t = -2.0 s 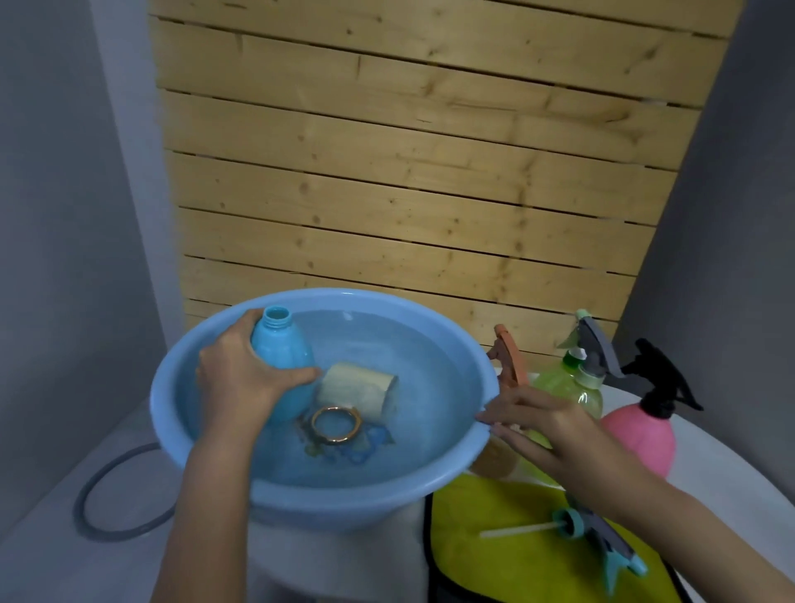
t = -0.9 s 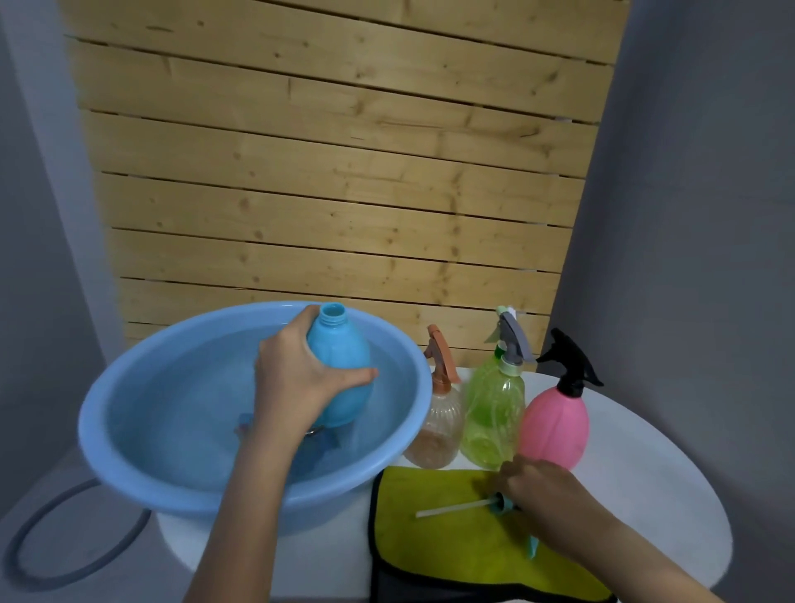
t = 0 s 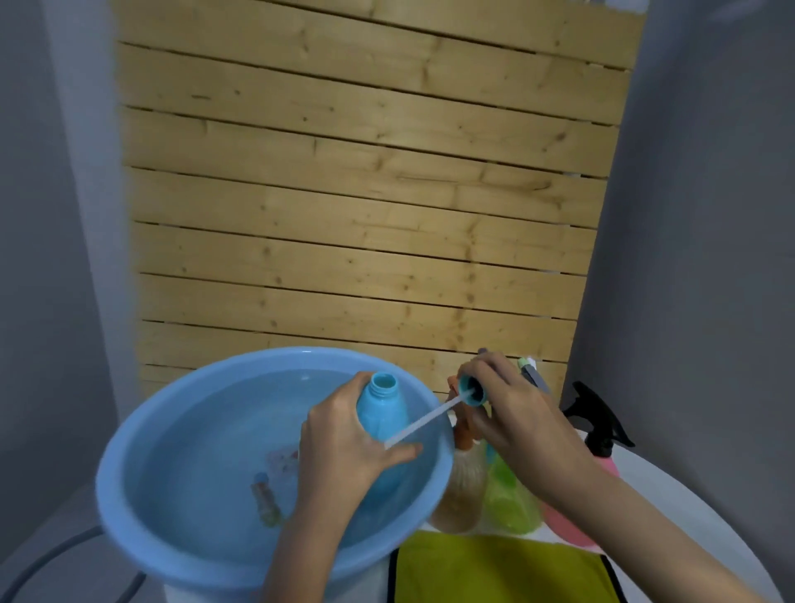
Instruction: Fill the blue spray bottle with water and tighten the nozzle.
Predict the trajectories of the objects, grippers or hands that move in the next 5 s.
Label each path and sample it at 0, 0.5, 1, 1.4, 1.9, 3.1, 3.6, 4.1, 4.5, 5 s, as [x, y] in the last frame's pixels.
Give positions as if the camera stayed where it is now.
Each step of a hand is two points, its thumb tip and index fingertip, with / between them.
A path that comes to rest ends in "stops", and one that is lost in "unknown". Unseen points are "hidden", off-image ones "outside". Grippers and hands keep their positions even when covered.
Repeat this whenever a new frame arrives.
blue spray bottle body: [383, 433] [373, 437] [362, 443] [359, 442] [326, 438] [300, 431] [283, 433] [280, 445] [276, 446] [282, 440]
gray and blue spray nozzle: [484, 389] [440, 295] [416, 286] [355, 347] [320, 345] [303, 352] [280, 352] [282, 349] [271, 354] [244, 360]
left hand: [427, 446]/[388, 389] [408, 443]/[370, 373] [400, 445]/[362, 390] [393, 438]/[354, 382] [360, 426]/[321, 395] [333, 414]/[288, 395] [313, 424]/[248, 354] [318, 433]/[253, 355] [316, 438]/[256, 363] [318, 426]/[267, 391]
right hand: [465, 405]/[458, 383] [446, 363]/[413, 317] [434, 360]/[380, 311] [367, 394]/[322, 372] [324, 389]/[292, 361] [376, 355]/[354, 335] [267, 406]/[259, 363] [272, 385]/[261, 358] [263, 391]/[257, 370] [267, 390]/[271, 375]

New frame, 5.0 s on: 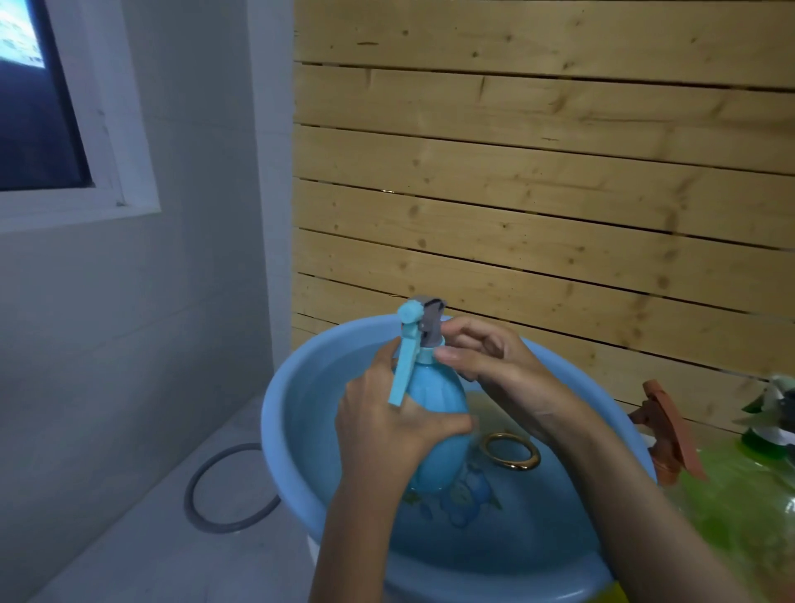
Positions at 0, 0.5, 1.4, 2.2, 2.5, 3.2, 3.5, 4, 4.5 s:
blue spray bottle body: [434, 420] [421, 416] [421, 419] [424, 417] [431, 414] [433, 417] [432, 413] [409, 398] [487, 356]
gray and blue spray nozzle: [421, 322] [417, 303] [441, 326] [415, 307] [429, 308] [435, 298] [436, 298] [414, 288] [484, 225]
left hand: [478, 414]/[420, 362] [468, 411]/[399, 331] [470, 416]/[409, 341] [468, 411]/[402, 333] [467, 413]/[407, 332] [494, 442]/[428, 348] [476, 416]/[422, 362] [446, 416]/[388, 342] [512, 414]/[445, 295]
right hand: [430, 362]/[431, 344] [427, 371]/[408, 334] [479, 308]/[454, 308] [424, 369]/[422, 316] [413, 374]/[423, 332] [438, 347]/[424, 321] [429, 345]/[424, 324] [392, 311]/[416, 331] [476, 235]/[487, 261]

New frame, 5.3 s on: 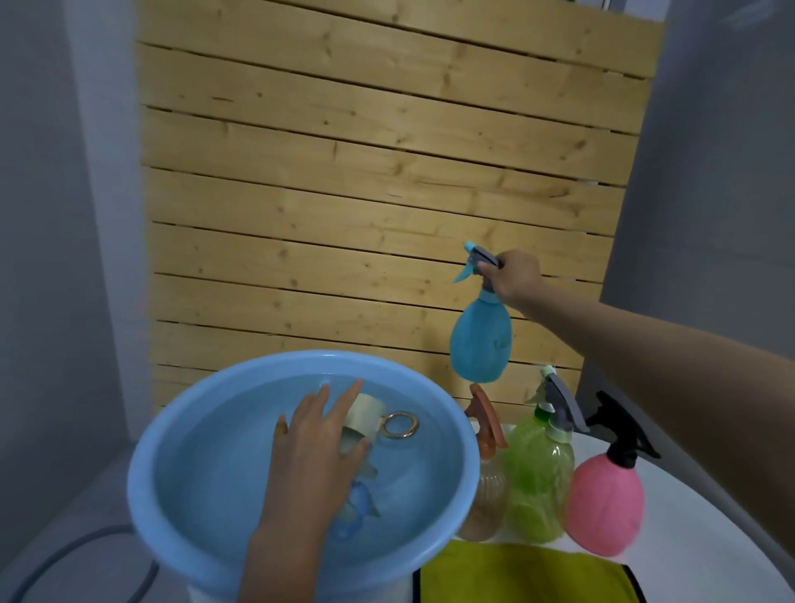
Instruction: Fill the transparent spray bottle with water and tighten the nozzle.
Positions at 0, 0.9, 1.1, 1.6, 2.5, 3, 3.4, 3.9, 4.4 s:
blue spray bottle body: [481, 339] [474, 429] [473, 426] [478, 436] stops
gray and blue spray nozzle: [482, 261] [469, 364] [468, 363] [474, 373] stops
transparent ribbed spray bottle body: [484, 497] [484, 497] [484, 497] [484, 497] [507, 522] [457, 442] [365, 434] [349, 437] [338, 434]
orange spray nozzle: [484, 419] [484, 419] [484, 419] [488, 424] [500, 427] [458, 337] [406, 341] [402, 348] [417, 388]
left hand: [369, 423]/[357, 362] [333, 424]/[311, 370] [330, 418]/[311, 365] [348, 419]/[329, 364] [352, 421]/[335, 370] [374, 406]/[362, 385] [417, 444]/[360, 369] [392, 458]/[341, 380] [369, 477]/[336, 384]
right hand: [479, 260]/[487, 277] [468, 373]/[484, 380] [470, 375]/[483, 379] [470, 399]/[485, 391] [477, 417]/[463, 397] [431, 312]/[428, 330] [400, 327]/[393, 341] [422, 338]/[389, 334] [441, 401]/[397, 362]

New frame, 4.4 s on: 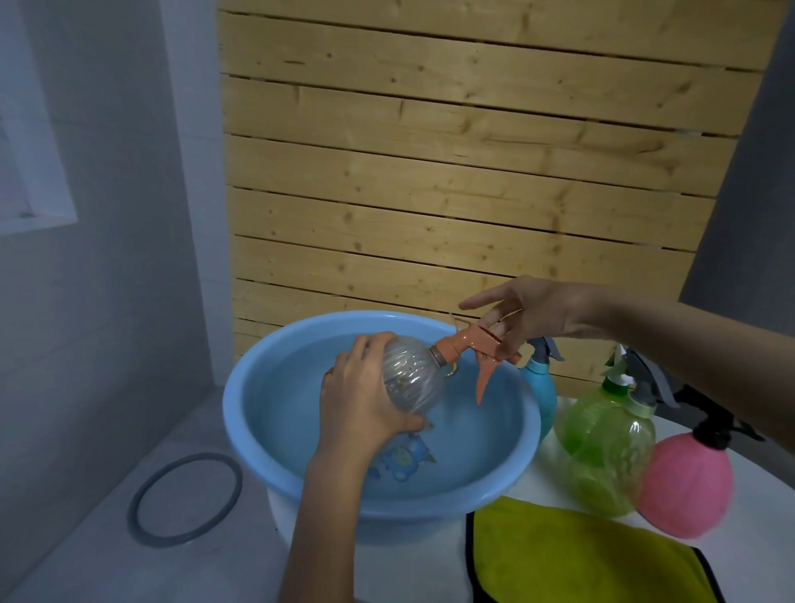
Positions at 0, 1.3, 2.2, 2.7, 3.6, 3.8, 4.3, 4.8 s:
transparent ribbed spray bottle body: [405, 377] [414, 386] [465, 358] [477, 381] [420, 386] [404, 373] [390, 366] [389, 387]
orange spray nozzle: [481, 346] [500, 329] [603, 421] [677, 510] [684, 576] [681, 586] outside hidden
left hand: [430, 426]/[400, 337] [437, 436]/[413, 346] [430, 412]/[486, 323] [440, 431]/[512, 349] [463, 411]/[399, 354] [449, 390]/[383, 351] [430, 386]/[366, 347] [424, 404]/[362, 362]
right hand: [504, 361]/[460, 321] [504, 344]/[495, 329] [621, 433]/[618, 410] [722, 522]/[702, 500] [684, 563]/[682, 546] unknown

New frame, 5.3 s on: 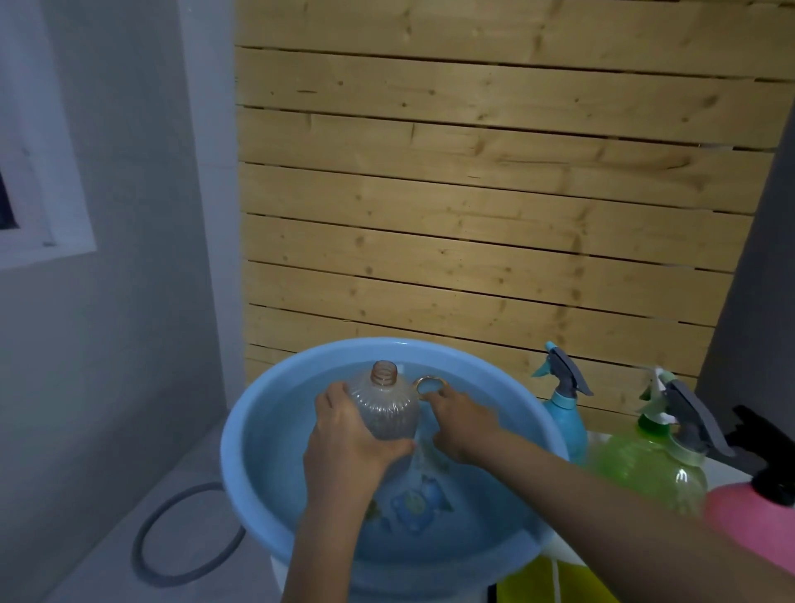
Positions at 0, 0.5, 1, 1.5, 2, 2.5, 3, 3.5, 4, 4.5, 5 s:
transparent ribbed spray bottle body: [384, 416] [372, 416] [360, 418] [362, 423] [360, 438] stops
cream cup with gold ring handle: hidden [398, 387] [388, 390] [391, 389] [379, 379] [377, 370] [376, 367] [377, 361] [378, 359] [380, 349] [384, 344]
left hand: [420, 438]/[355, 390] [410, 433]/[340, 383] [404, 434]/[334, 392] [401, 443]/[334, 379] [398, 446]/[337, 401] [388, 456]/[334, 409] [391, 460]/[337, 406] stops
right hand: [436, 431]/[425, 390] [421, 426]/[409, 375] [411, 394]/[421, 410] [415, 392]/[418, 397] [406, 371]/[415, 378] [406, 362]/[415, 360] [409, 359]/[436, 365] [409, 353]/[443, 362] [410, 348]/[441, 359] [414, 343]/[445, 354] [418, 340]/[447, 351]

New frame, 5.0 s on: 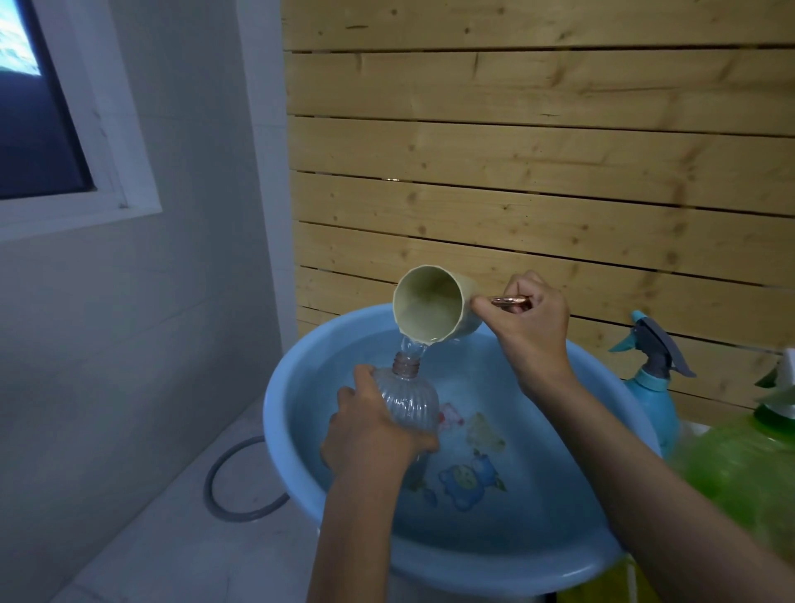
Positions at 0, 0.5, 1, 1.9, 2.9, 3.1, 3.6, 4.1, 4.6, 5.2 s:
cream cup with gold ring handle: [436, 305] [436, 301] [437, 294] [427, 291] [442, 357] [442, 374] [449, 375] [441, 350] [436, 333] [435, 330]
right hand: [476, 302]/[510, 315] [473, 298]/[506, 317] [476, 290]/[508, 316] [461, 294]/[490, 321] [467, 368]/[471, 369] [460, 363]/[472, 368] [472, 362]/[490, 361] [472, 335]/[497, 338] [473, 325]/[512, 328] [471, 318]/[511, 324]

